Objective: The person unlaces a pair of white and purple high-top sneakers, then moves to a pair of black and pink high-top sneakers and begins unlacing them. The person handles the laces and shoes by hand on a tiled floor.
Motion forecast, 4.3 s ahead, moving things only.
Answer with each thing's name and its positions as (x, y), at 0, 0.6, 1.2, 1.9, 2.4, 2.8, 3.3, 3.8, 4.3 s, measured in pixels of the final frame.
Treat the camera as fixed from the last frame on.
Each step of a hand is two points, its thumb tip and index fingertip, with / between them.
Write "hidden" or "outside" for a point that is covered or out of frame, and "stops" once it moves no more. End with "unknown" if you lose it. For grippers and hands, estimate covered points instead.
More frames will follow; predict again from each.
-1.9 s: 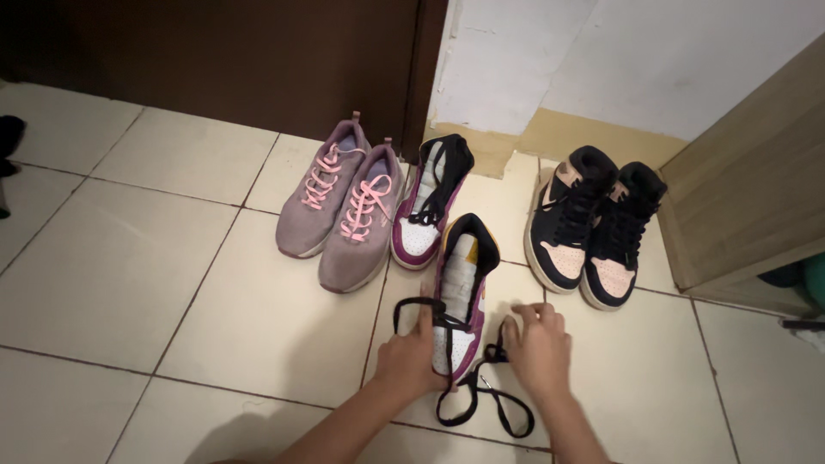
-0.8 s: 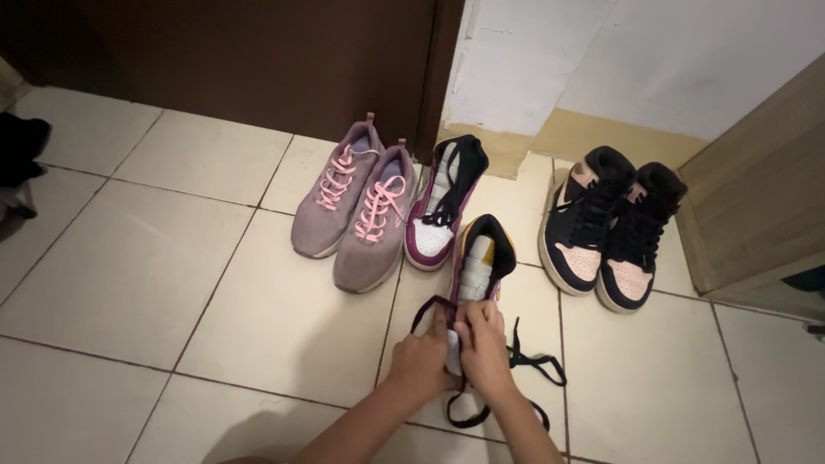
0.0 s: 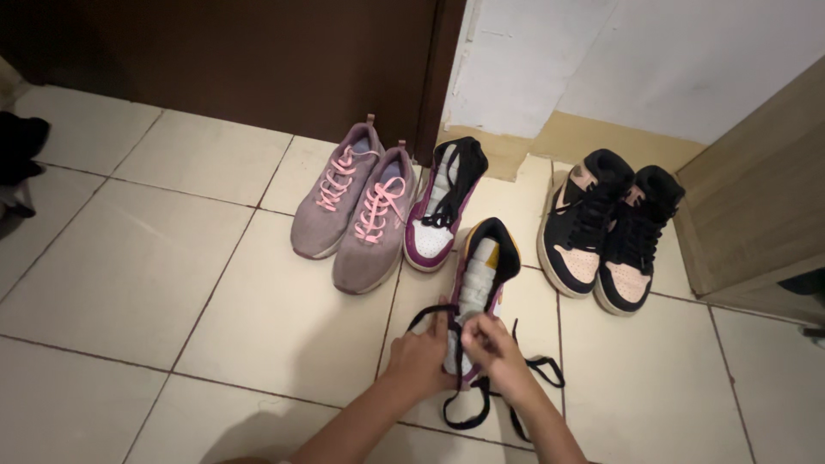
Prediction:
black shoelace: (487, 384) (516, 362) (484, 378) (478, 360) (516, 361) (466, 342) (475, 353) (494, 367) (517, 357)
left hand: (460, 390)/(436, 300) (464, 385)/(432, 310) (464, 376)/(451, 329) (472, 381)/(443, 317) (462, 365)/(451, 316) (469, 374)/(451, 324) (470, 381)/(446, 320) (483, 386)/(451, 312) (457, 390)/(457, 335)
right hand: (461, 331)/(465, 331) (456, 323)/(458, 324) (459, 363)/(461, 360) (473, 375)/(478, 386) (451, 323)/(462, 328) (459, 346)/(467, 342) (481, 300)/(471, 272) (552, 324)/(584, 313) (457, 341)/(462, 341)

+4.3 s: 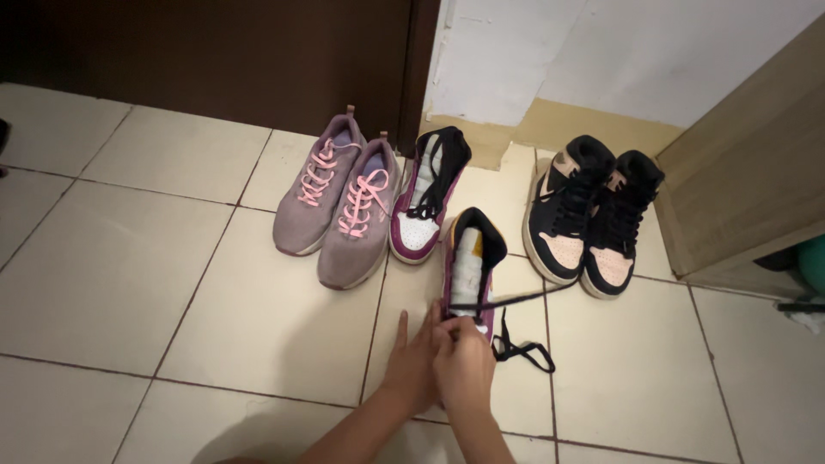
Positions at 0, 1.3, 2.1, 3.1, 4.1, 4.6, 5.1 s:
white and purple high-top sneaker: (468, 284) (468, 284) (466, 282) (459, 274) (448, 276) (457, 276) (455, 282)
black shoelace: (503, 343) (488, 350) (446, 376) (450, 372) (437, 378) (499, 345) (430, 369)
left hand: (446, 379)/(443, 325) (468, 360)/(436, 312) (409, 324)/(423, 298) (439, 305)/(431, 294) (413, 290)/(407, 298) (438, 281)/(445, 291) (440, 320)/(421, 322)
right hand: (444, 330)/(448, 330) (394, 393)/(401, 388) (470, 302)/(468, 295) (450, 304)/(449, 300) (431, 311)/(434, 290) (422, 358)/(426, 320) (437, 365)/(445, 336)

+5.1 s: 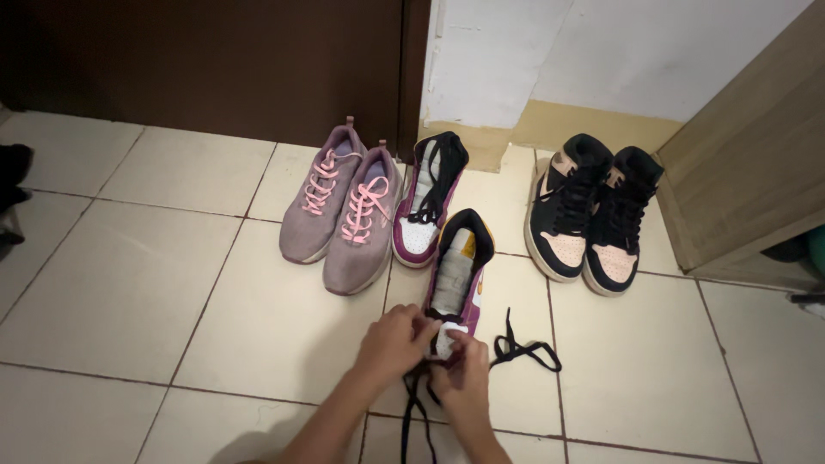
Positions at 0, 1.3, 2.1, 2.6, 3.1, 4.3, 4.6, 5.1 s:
black shoelace: (432, 374) (448, 397) (473, 393) (481, 368) (482, 372) (488, 344) (482, 343) (476, 342)
left hand: (440, 324)/(422, 327) (456, 370)/(419, 290) (457, 362)/(420, 289) (459, 362)/(420, 288) (461, 363)/(423, 294) (462, 354)/(418, 305) stops
right hand: (439, 369)/(446, 340) (460, 321)/(467, 312) (461, 319)/(463, 330) (480, 327)/(479, 342) (475, 327)/(489, 329) (506, 318)/(512, 295) (507, 312)/(497, 303) (472, 327)/(479, 321)

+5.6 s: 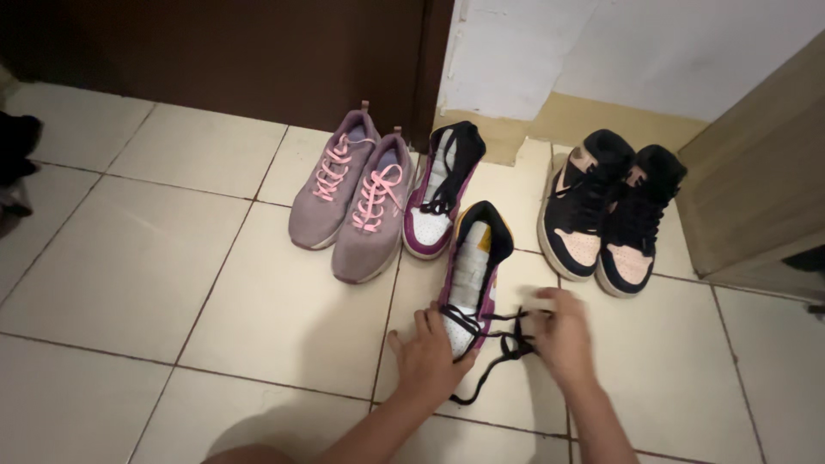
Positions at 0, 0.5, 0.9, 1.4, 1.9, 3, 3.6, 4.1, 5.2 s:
black shoelace: (503, 338) (487, 335) (494, 358) (492, 356) (490, 350) (509, 331) (519, 344) (543, 318) (551, 337)
left hand: (476, 352)/(429, 301) (475, 347)/(430, 305) (472, 314)/(468, 302) (468, 314)/(468, 310) (465, 315)/(467, 317) (445, 351)/(463, 279) (461, 365)/(435, 272) (457, 369)/(445, 269) (452, 371)/(447, 276)
right hand: (538, 315)/(544, 299) (504, 319)/(496, 311) (495, 319)/(497, 313) (492, 320)/(494, 315) (491, 320)/(494, 317) (513, 312)/(526, 299) (467, 322)/(468, 306) (450, 318)/(461, 301) (452, 324)/(460, 321)

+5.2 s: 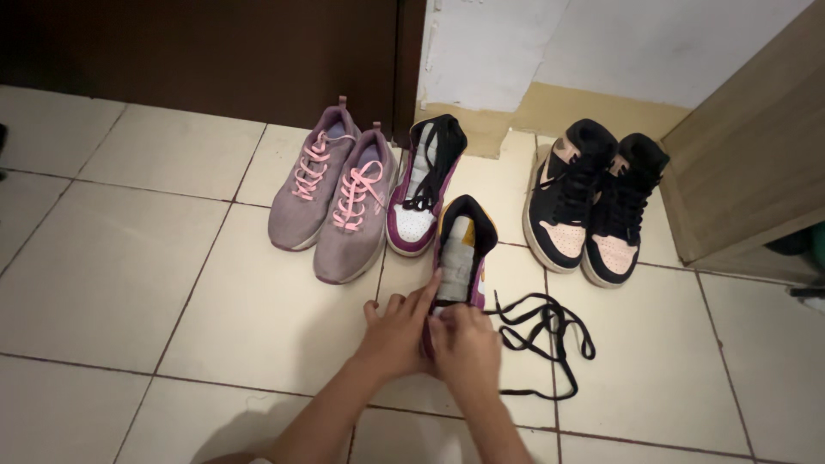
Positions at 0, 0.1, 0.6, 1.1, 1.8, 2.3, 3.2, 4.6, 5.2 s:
black shoelace: (539, 335) (543, 336) (491, 347) (494, 350) (493, 351) (465, 352) (475, 363) (504, 371) (506, 371)
left hand: (440, 373)/(433, 276) (436, 351)/(440, 274) (449, 381)/(444, 275) (424, 329)/(441, 278) (421, 344)/(439, 286) (438, 374)/(446, 278) (432, 306)/(425, 300) (428, 300)/(425, 301) (426, 302)/(421, 304)
right hand: (439, 325)/(448, 321) (432, 321)/(439, 319) (413, 377)/(414, 374) (424, 324)/(430, 328) (418, 339)/(425, 341) (472, 437)/(469, 435) (542, 324)/(554, 321) (447, 304)/(446, 303) (445, 309)/(445, 304)

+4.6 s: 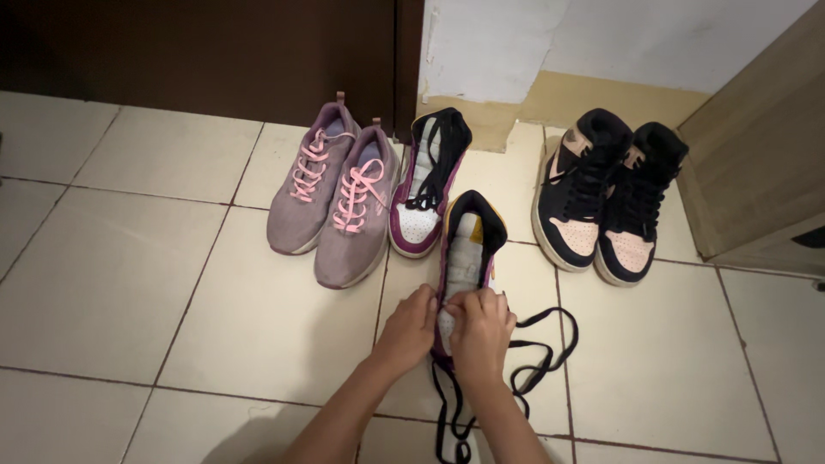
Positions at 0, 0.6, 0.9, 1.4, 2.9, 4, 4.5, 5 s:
black shoelace: (516, 376) (517, 377) (518, 371) (468, 381) (491, 367) (707, 312) (580, 250) (593, 269)
left hand: (435, 301)/(431, 302) (432, 303)/(428, 306) (433, 301)/(431, 307) (417, 291)/(428, 304) (499, 332)/(505, 303) (528, 367)/(509, 276) (434, 317)/(431, 339) (374, 277)/(380, 299)
right hand: (455, 306)/(454, 305) (453, 312)/(453, 307) (453, 304)/(447, 300) (499, 296)/(514, 293) (533, 269)/(519, 274) (738, 277)/(715, 268) outside/(820, 108) outside

